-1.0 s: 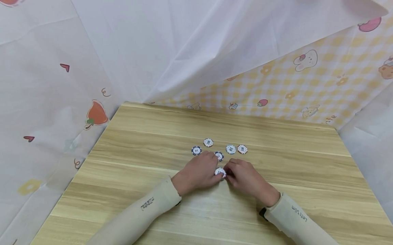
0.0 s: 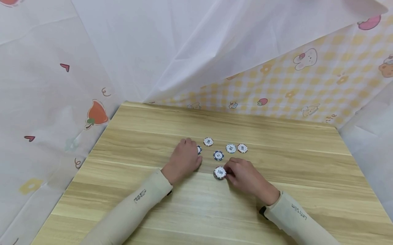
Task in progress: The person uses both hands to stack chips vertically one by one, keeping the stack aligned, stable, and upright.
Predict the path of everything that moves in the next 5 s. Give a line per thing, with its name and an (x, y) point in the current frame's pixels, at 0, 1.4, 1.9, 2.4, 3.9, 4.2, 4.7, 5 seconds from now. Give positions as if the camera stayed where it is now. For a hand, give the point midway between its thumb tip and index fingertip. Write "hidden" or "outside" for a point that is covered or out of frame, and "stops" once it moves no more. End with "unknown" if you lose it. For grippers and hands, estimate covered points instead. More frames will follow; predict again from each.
dark blue 10 poker chip: (198, 149) (198, 152) (201, 155) (203, 158) (217, 168) (219, 170) stops
left hand: (193, 156) (192, 158) (195, 159) (198, 161) (213, 171) (214, 172) stops

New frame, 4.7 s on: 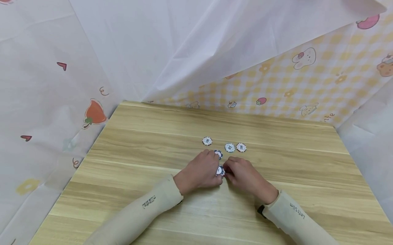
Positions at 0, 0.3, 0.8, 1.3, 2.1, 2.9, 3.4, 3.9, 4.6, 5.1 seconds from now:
right hand: (223, 173) (223, 173) (223, 173) (223, 173) (223, 173) (241, 152) (242, 151) (241, 150) (241, 153) (242, 155)

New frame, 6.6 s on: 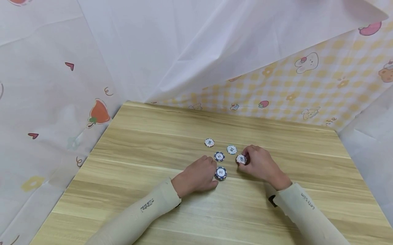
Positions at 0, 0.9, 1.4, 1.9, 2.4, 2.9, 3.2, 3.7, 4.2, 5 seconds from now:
white 100 poker chip: (241, 159) (238, 161) (237, 162) (234, 163) (232, 164) (230, 165) (228, 166) (225, 169) (223, 170) (221, 172)
right hand: (240, 162) (237, 164) (235, 165) (233, 167) (230, 168) (228, 168) (226, 169) (224, 171) (222, 172) (221, 173)

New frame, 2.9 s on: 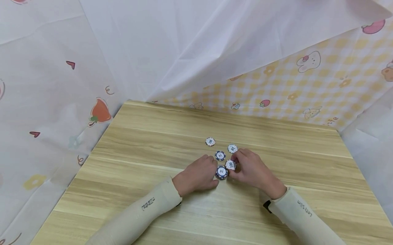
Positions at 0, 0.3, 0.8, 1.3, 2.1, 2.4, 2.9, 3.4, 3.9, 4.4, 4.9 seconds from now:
white 100 poker chip: (231, 165) (229, 166) (226, 168) (223, 170) stops
right hand: (229, 168) (227, 169) (225, 170) (223, 172) (222, 173) (221, 173) (225, 167) (233, 160) (236, 155) (234, 152) (231, 151)

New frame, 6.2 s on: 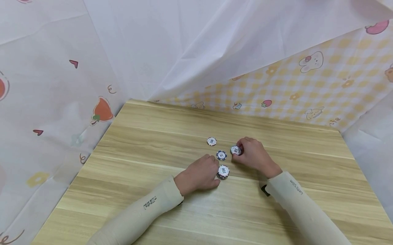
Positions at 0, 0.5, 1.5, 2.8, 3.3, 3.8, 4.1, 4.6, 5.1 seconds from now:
light blue 10 poker chip: (236, 150) (236, 152) (234, 154) (232, 157) (230, 160) (228, 163) (227, 167) (225, 169) (224, 170)
right hand: (234, 153) (234, 154) (233, 156) (230, 160) (228, 162) (226, 165) (225, 168) (223, 170) (222, 171)

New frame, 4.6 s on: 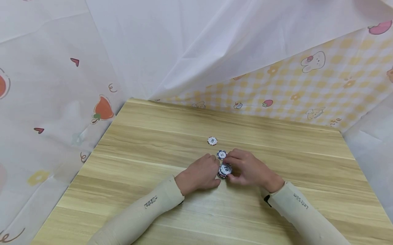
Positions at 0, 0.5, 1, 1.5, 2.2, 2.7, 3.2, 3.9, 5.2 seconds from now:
left hand: (215, 174) (215, 174) (215, 174) (214, 176) (212, 157) (216, 157) (217, 157) (215, 159) (210, 161)

